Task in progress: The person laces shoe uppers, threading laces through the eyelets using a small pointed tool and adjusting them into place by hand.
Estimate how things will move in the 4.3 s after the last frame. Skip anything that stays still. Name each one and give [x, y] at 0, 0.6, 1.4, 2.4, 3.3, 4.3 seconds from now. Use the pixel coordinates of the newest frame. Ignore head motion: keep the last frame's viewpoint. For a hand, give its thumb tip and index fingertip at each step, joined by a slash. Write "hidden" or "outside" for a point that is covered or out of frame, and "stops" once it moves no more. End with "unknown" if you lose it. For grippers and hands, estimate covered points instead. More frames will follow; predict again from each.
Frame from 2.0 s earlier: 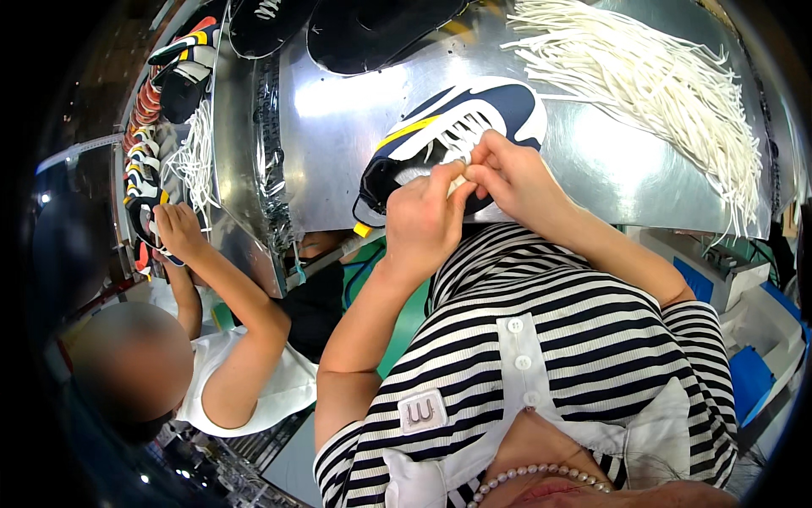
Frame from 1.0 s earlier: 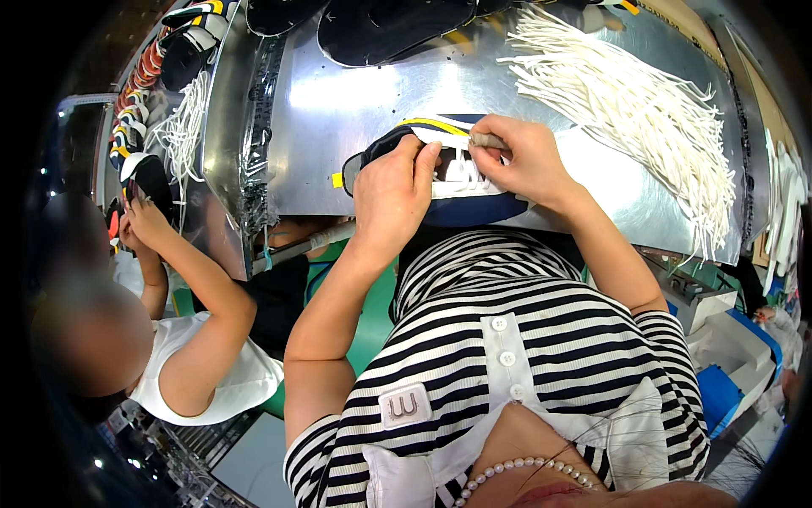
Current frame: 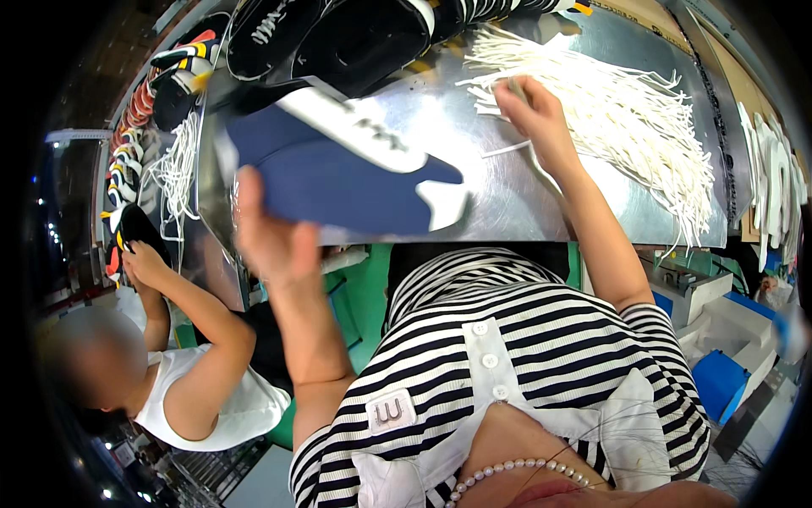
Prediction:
navy, white and yellow shoe upper: [343, 165] [269, 57] [266, 49] stops
navy, white and yellow shoe upper: [362, 44] [362, 44] [436, 201] [382, 177] [380, 159] [373, 184]
small pointed awl: [513, 88] hidden hidden [463, 130] [445, 160] [434, 149]
white shoelace: [523, 147] [513, 171] [530, 183] [469, 188] [408, 189] [450, 245]
left hand: [249, 175]/[267, 148] [312, 34]/[308, 24] [495, 240]/[464, 194] [282, 190]/[275, 173] [390, 153]/[416, 153] [412, 168]/[408, 151]
right hand: [498, 97]/[491, 99] [527, 182]/[527, 171] [533, 139]/[537, 139] [444, 138]/[443, 139] [419, 170]/[419, 172] [433, 155]/[435, 154]

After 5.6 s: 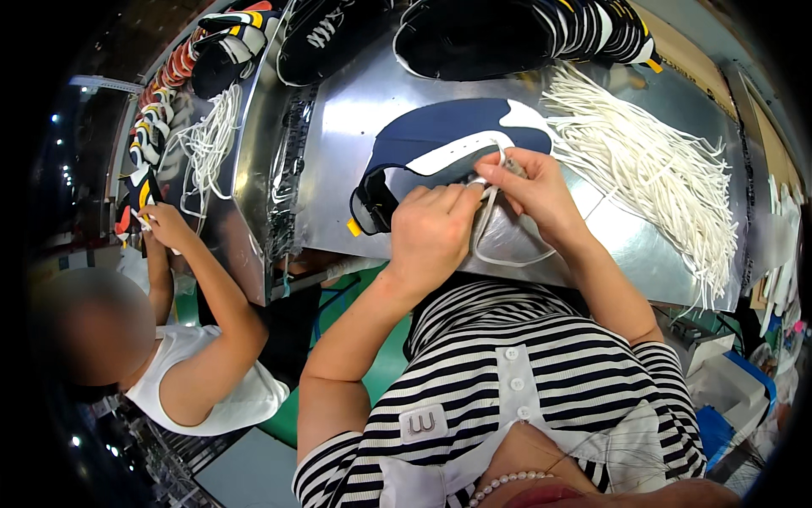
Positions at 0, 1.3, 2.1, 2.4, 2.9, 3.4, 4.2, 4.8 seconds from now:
navy, white and yellow shoe upper: [447, 159] [449, 186] [443, 183] [441, 189] [451, 181] [445, 182] [459, 182] [482, 170]
small pointed awl: [510, 165] [497, 138] [505, 195] [490, 183] [568, 168] [560, 172] [562, 187] [591, 176]
white shoelace: [485, 222] [497, 179] [489, 154] [490, 154] [500, 240] [494, 235] [482, 232] [525, 186]
left hand: [474, 204]/[476, 190] [485, 185]/[469, 180] [477, 195]/[465, 187] [476, 200]/[482, 181] [477, 218]/[475, 200] [464, 204]/[462, 203] [402, 168]/[398, 167] [478, 154]/[472, 150]
right hand: [483, 172]/[479, 172] [484, 150]/[481, 130] [504, 198]/[511, 193] [485, 195]/[494, 179] [536, 181]/[557, 158] [530, 190]/[536, 151] [533, 195]/[539, 166] [569, 177]/[581, 161]

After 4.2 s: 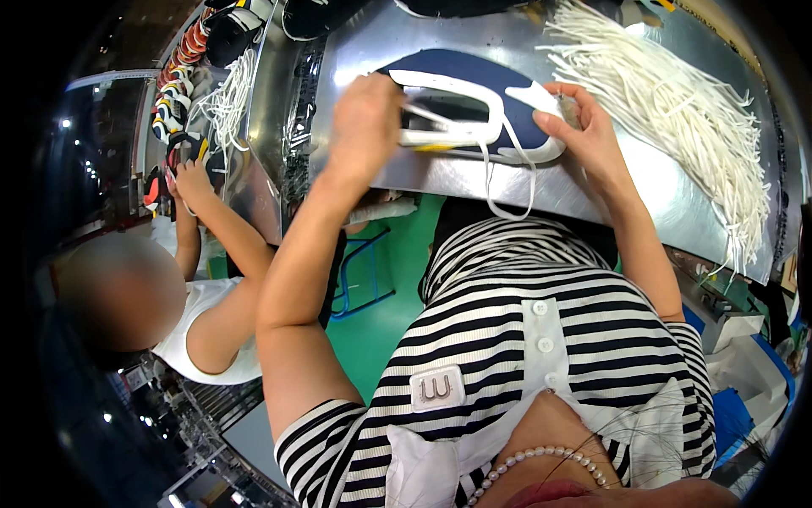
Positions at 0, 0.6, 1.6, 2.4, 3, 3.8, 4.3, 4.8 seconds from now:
navy, white and yellow shoe upper: [459, 108] [484, 96] [469, 109] [474, 112] [466, 115] [473, 129] [482, 117] [479, 119]
small pointed awl: [568, 109] [601, 102] [526, 108] [529, 115] hidden hidden [536, 146] [506, 149]
white shoelace: [487, 159] [519, 101] [515, 137] [520, 146] [518, 142] [493, 96] [502, 127] [497, 123]
left hand: [400, 98]/[396, 98] [450, 60]/[442, 56] [494, 103]/[484, 93] [492, 110]/[489, 108] [479, 107]/[481, 114] [305, 134]/[306, 89] [485, 142]/[469, 126] [492, 151]/[480, 140]
right hand: [536, 115]/[544, 91] [576, 100]/[590, 87] [506, 116]/[516, 86] [524, 115]/[527, 115] [528, 93]/[538, 91] [512, 83]/[516, 76] [532, 152]/[531, 130] [509, 152]/[518, 147]

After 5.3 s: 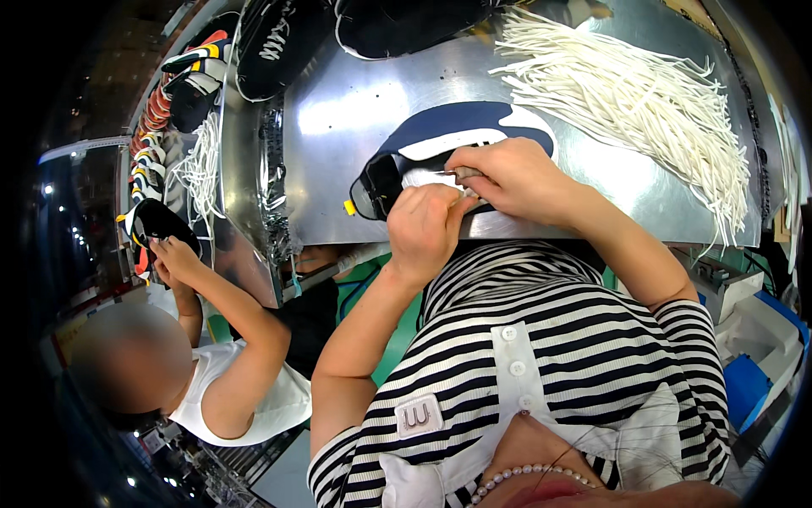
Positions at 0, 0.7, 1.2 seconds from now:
navy, white and yellow shoe upper: [450, 155] [437, 177] [434, 172]
small pointed awl: [462, 171] [471, 134] [487, 164]
left hand: [470, 199]/[455, 193] [462, 182]/[407, 140] [447, 170]/[417, 152]
right hand: [468, 184]/[456, 170] [448, 153]/[447, 148] [477, 163]/[478, 153]

